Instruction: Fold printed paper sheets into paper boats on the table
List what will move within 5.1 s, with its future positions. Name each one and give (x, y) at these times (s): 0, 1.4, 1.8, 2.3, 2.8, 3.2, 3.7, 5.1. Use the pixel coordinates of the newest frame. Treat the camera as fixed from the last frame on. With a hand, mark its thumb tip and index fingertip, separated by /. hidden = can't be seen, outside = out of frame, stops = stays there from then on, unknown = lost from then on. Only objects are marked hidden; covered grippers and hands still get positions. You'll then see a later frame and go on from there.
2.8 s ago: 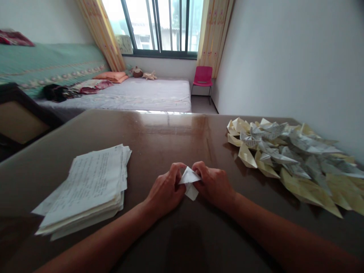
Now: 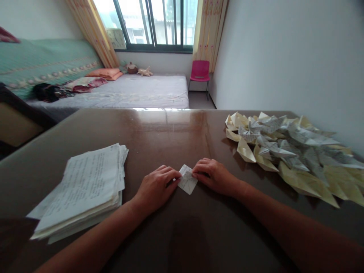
white printed paper folded into a boat: (187, 180) (187, 179) (187, 179) (186, 183) (188, 181) (191, 187) (195, 195) (195, 168)
left hand: (180, 180)/(181, 180) (172, 185)/(180, 176) (173, 185)/(176, 184) (177, 180)/(176, 183) (189, 175)/(187, 165) (192, 185)/(186, 174) (196, 194)/(191, 185) (188, 169)/(189, 163)
right hand: (194, 176)/(193, 177) (200, 182)/(196, 179) (196, 173)/(198, 173) (189, 179)/(189, 168) (192, 174)/(187, 168) (196, 179)/(188, 173) (204, 162)/(197, 160) (202, 169)/(200, 162)

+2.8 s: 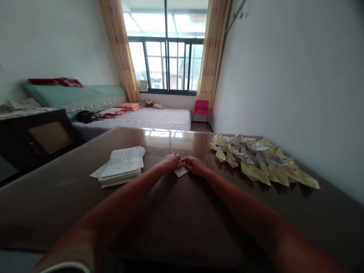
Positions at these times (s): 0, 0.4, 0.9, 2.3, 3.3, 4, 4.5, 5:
white printed paper folded into a boat: (181, 170) (183, 173) (184, 174) (186, 163) (186, 163) (184, 162) (186, 161) (184, 159)
left hand: (182, 165)/(181, 160) (183, 171)/(180, 166) (184, 171)/(182, 170) (182, 161)/(183, 160) (179, 167)/(183, 169) (178, 165)/(179, 165) (179, 164)/(180, 162) (183, 159)/(184, 158)
right hand: (184, 165)/(182, 162) (186, 167)/(181, 163) (190, 153)/(188, 155) (191, 163)/(190, 159) (192, 168)/(188, 167) (188, 162)/(188, 157) (186, 164)/(187, 156) (186, 162)/(184, 159)

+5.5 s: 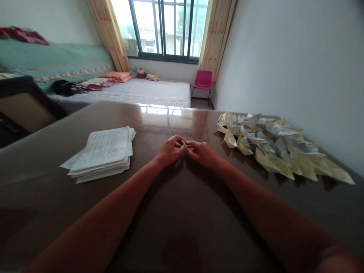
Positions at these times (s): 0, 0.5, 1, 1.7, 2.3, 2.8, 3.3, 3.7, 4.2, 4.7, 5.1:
white printed paper folded into a boat: (186, 147) (189, 147) (187, 151) (188, 155) (188, 155) (190, 154) (189, 157) (190, 151) (188, 153) (190, 153) (190, 148)
left hand: (185, 147)/(186, 144) (189, 148)/(188, 145) (186, 148)/(185, 146) (184, 155)/(184, 153) (187, 156)/(184, 157) (189, 158)/(187, 156) (188, 159)/(186, 153) (190, 150)/(185, 152) (189, 148)/(186, 152) (189, 147)/(187, 149) (188, 143)/(185, 144)
right hand: (187, 152)/(183, 145) (190, 149)/(189, 147) (189, 150)/(188, 144) (191, 156)/(191, 154) (191, 158)/(191, 156) (191, 158)/(187, 150) (191, 160)/(190, 152) (189, 155)/(197, 156) (189, 149)/(192, 153) (191, 147)/(193, 153) (193, 143)/(196, 149)

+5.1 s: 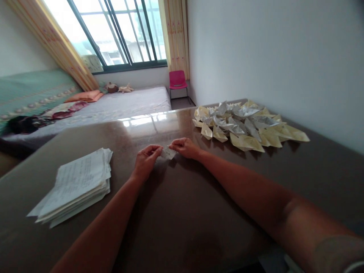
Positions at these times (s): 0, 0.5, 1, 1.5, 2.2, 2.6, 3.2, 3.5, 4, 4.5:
white printed paper folded into a boat: (168, 153) (165, 143) (164, 149) (166, 149) (169, 156) stops
left hand: (164, 149)/(163, 150) (154, 145)/(151, 148) (164, 155)/(161, 153) (164, 154)/(161, 155) (168, 159)/(167, 160) (167, 157)/(167, 158) (163, 155)/(162, 158) (169, 160)/(163, 152) (166, 159)/(168, 156) (164, 163)/(163, 150)
right hand: (170, 147)/(175, 152) (177, 139)/(177, 140) (174, 143)/(174, 143) (172, 147)/(170, 144) (172, 156)/(169, 156) (172, 155)/(170, 157) (175, 153)/(177, 152) (174, 154)/(177, 153) (172, 158)/(172, 155) (172, 160)/(169, 150)

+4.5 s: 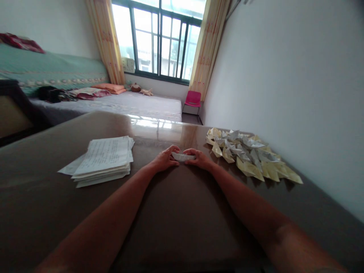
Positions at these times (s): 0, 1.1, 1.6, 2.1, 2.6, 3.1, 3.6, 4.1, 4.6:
white printed paper folded into a boat: (183, 158) (183, 157) (278, 142) (256, 143) stops
white printed paper sheet: (106, 155) (106, 155) (106, 155) (106, 155) (106, 155) (109, 155) (111, 156) (113, 155) (114, 155)
left hand: (178, 163)/(180, 152) (177, 160)/(183, 156) (185, 154)/(186, 153) (138, 145)/(139, 144) (117, 171)/(117, 161) (114, 167)/(113, 165) (121, 168)/(117, 160) (119, 162)/(117, 158) (117, 165)/(115, 162)
right hand: (186, 163)/(184, 154) (190, 159)/(190, 159) (278, 143)/(278, 145) (270, 131)/(267, 130) (226, 159)/(221, 156) (203, 192)/(197, 191) (201, 207)/(195, 206) (201, 213)/(195, 213) (197, 207)/(192, 208)

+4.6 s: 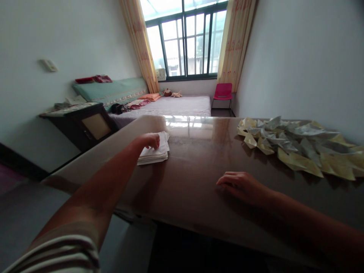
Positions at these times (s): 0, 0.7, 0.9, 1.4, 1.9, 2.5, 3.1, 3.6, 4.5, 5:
white printed paper sheet: (156, 144) (154, 144) (155, 144) (169, 140) (213, 155) (212, 152) (212, 152) (215, 151) (212, 149) (212, 149)
left hand: (159, 152)/(157, 149) (158, 153)/(156, 150) (157, 153)/(156, 151) (174, 149)/(175, 148) (215, 165)/(215, 164) (202, 150)/(206, 140) (202, 151)/(206, 150) (207, 154)/(213, 149) (211, 166)/(215, 160) (202, 158)/(206, 158)
right hand: (223, 188)/(218, 189) (223, 185)/(218, 187) (225, 184)/(220, 188) (227, 173)/(220, 170) (225, 165)/(224, 168) (224, 154)/(223, 145) (223, 153)/(220, 153) (224, 155)/(221, 153) (226, 165)/(223, 165) (223, 159)/(224, 160)

